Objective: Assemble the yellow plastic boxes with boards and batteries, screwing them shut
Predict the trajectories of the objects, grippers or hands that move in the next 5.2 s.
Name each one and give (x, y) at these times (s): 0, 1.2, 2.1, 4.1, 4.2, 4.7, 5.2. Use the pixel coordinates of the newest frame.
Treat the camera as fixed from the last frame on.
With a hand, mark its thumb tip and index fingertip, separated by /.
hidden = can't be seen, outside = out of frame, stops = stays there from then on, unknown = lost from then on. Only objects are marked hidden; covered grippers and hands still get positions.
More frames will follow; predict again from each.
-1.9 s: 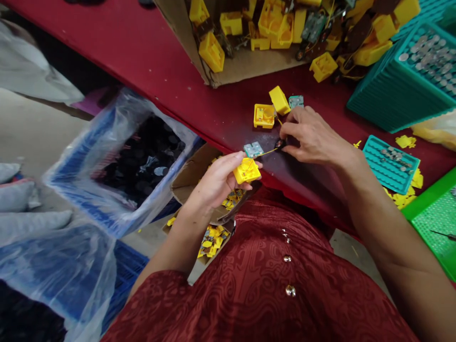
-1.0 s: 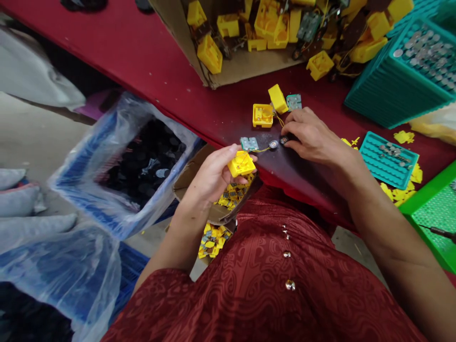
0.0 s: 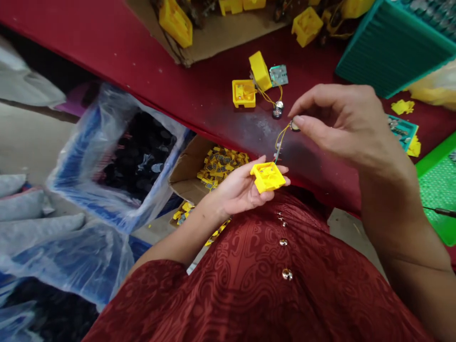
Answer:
yellow plastic box: (268, 177) (287, 180) (313, 171) (305, 166) (306, 166) (307, 167) (303, 163)
small circuit board with wired speaker: (277, 152) (291, 158) (323, 156) (320, 154) stops
left hand: (272, 149)/(284, 169) (289, 159)/(298, 172) (320, 173)/(316, 163) (310, 171)/(310, 155) (311, 172)/(311, 155) (313, 172)/(312, 154) (317, 172)/(309, 152)
right hand: (293, 121)/(286, 124) (318, 158)/(309, 157) (318, 176)/(313, 175) (316, 173)/(307, 173) stops

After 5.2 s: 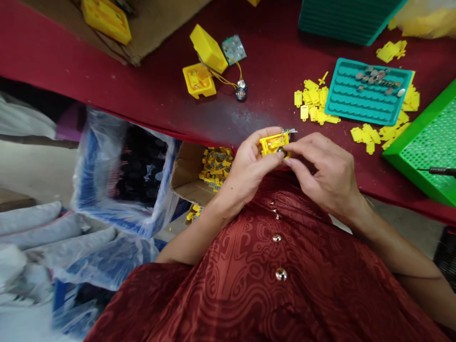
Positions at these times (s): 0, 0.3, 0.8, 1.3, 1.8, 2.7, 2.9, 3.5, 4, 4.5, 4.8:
yellow plastic box: (274, 145) (272, 147) (277, 150) (273, 149) (255, 139) (263, 153) (268, 153) (273, 149) (276, 142) stops
small circuit board with wired speaker: (289, 131) (288, 130) (302, 132) (297, 116) (259, 143) hidden hidden (272, 155) (278, 143) (281, 142) (278, 147)
left hand: (288, 153)/(280, 132) (299, 151)/(277, 132) (307, 158)/(287, 135) (301, 155)/(279, 135) (268, 155)/(261, 121) (263, 166)/(270, 130) (270, 167)/(274, 132) (287, 163)/(280, 131) (289, 157)/(282, 123) stops
right hand: (288, 157)/(280, 152) (307, 151)/(302, 138) (320, 134)/(307, 135) (301, 118)/(302, 107) (273, 146)/(258, 144) (275, 174)/(266, 178) (274, 176)/(267, 182) (282, 150)/(275, 157) (291, 138)/(280, 143) (291, 138)/(283, 142) (290, 141)/(278, 145)

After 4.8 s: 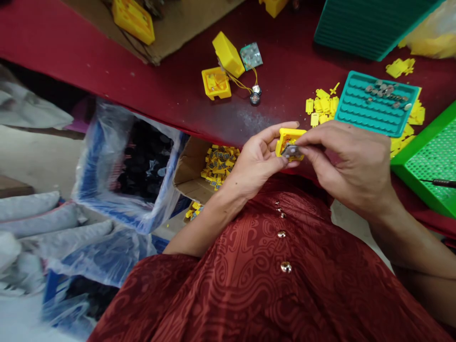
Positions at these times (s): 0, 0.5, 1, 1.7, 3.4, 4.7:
yellow plastic box: (291, 144) (290, 147) (293, 151) (295, 152) (344, 169) (368, 173)
small circuit board with wired speaker: (291, 151) (291, 149) (293, 152) (295, 152) (343, 170) (368, 173)
grey electric screwdriver: (445, 183) (445, 183) (445, 183) (445, 183) outside outside
left hand: (304, 160)/(296, 127) (304, 150)/(299, 132) (300, 149)/(298, 134) (306, 150)/(301, 137) (368, 172)/(347, 155) (401, 179)/(365, 160)
right hand: (303, 146)/(291, 149) (303, 145)/(292, 142) (303, 147)/(300, 148) (305, 147)/(303, 150) outside outside

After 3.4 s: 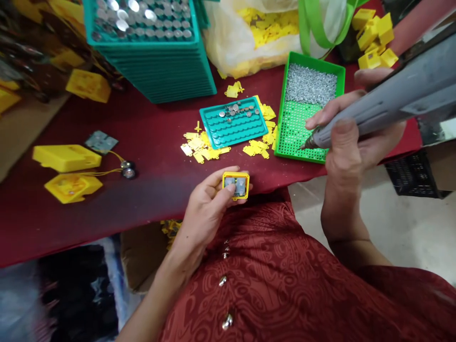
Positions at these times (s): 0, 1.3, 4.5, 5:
yellow plastic box: (236, 185) (249, 179) (223, 193) (182, 189)
small circuit board with wired speaker: (236, 186) (249, 180) (223, 193) (177, 191)
grey electric screwdriver: (392, 100) (419, 112) hidden (262, 168)
left hand: (246, 180)/(238, 169) (266, 173)/(250, 166) (232, 187)/(226, 175) (167, 188)/(188, 165)
right hand: (332, 116)/(337, 72) (396, 113)/(377, 96) unknown

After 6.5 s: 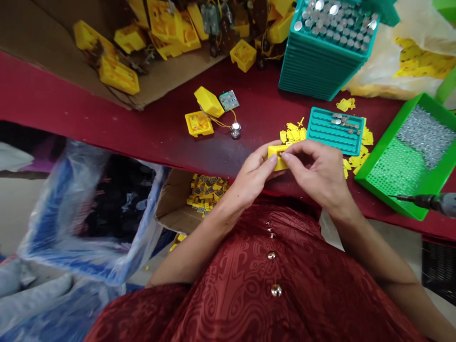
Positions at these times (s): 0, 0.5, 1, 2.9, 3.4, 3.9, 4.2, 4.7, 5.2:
yellow plastic box: (278, 157) (278, 159) (283, 165) (281, 160) (287, 166) (289, 172) (292, 175) (268, 163) (292, 176)
silver button batteries: (279, 154) (292, 157) hidden (282, 158) (286, 163) (289, 168) (292, 170) (267, 158) hidden
left hand: (283, 153)/(286, 146) (280, 152)/(283, 146) (286, 156)/(291, 153) (286, 162)/(283, 148) (289, 172)/(290, 155) (298, 166)/(293, 159) (297, 169)/(297, 164) (275, 157)/(271, 150) (300, 172)/(297, 166)
right hand: (283, 155)/(278, 159) (293, 157)/(281, 155) (286, 159)/(295, 162) (287, 158)/(284, 162) (290, 166)/(299, 160) (315, 160)/(323, 163) (304, 171)/(304, 174) (301, 140)/(290, 139) (310, 150)/(301, 148)

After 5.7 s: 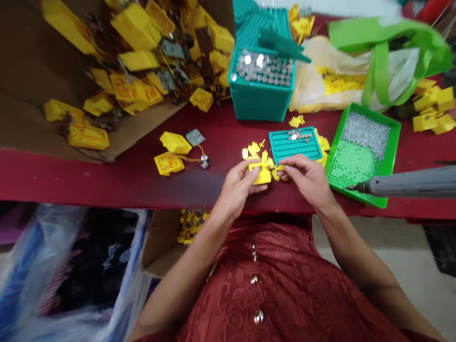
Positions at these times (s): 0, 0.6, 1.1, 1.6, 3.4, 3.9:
yellow plastic box: (260, 173) (251, 178) (252, 177) (256, 180) (287, 189) (294, 189)
grey electric screwdriver: (412, 182) (412, 182) (412, 182) (412, 182) outside (455, 150)
small yellow battery cover: (279, 168) (276, 169) (265, 172) (256, 177) (287, 187) (294, 186)
left hand: (264, 167)/(261, 163) (258, 170)/(253, 166) (258, 180)/(252, 166) (259, 184)/(255, 166) (303, 195)/(288, 179) (310, 194)/(295, 180)
right hand: (281, 168)/(276, 165) (280, 168)/(276, 170) (264, 174)/(267, 170) (258, 181)/(262, 179) (369, 161)/(375, 136) (415, 150)/(395, 136)

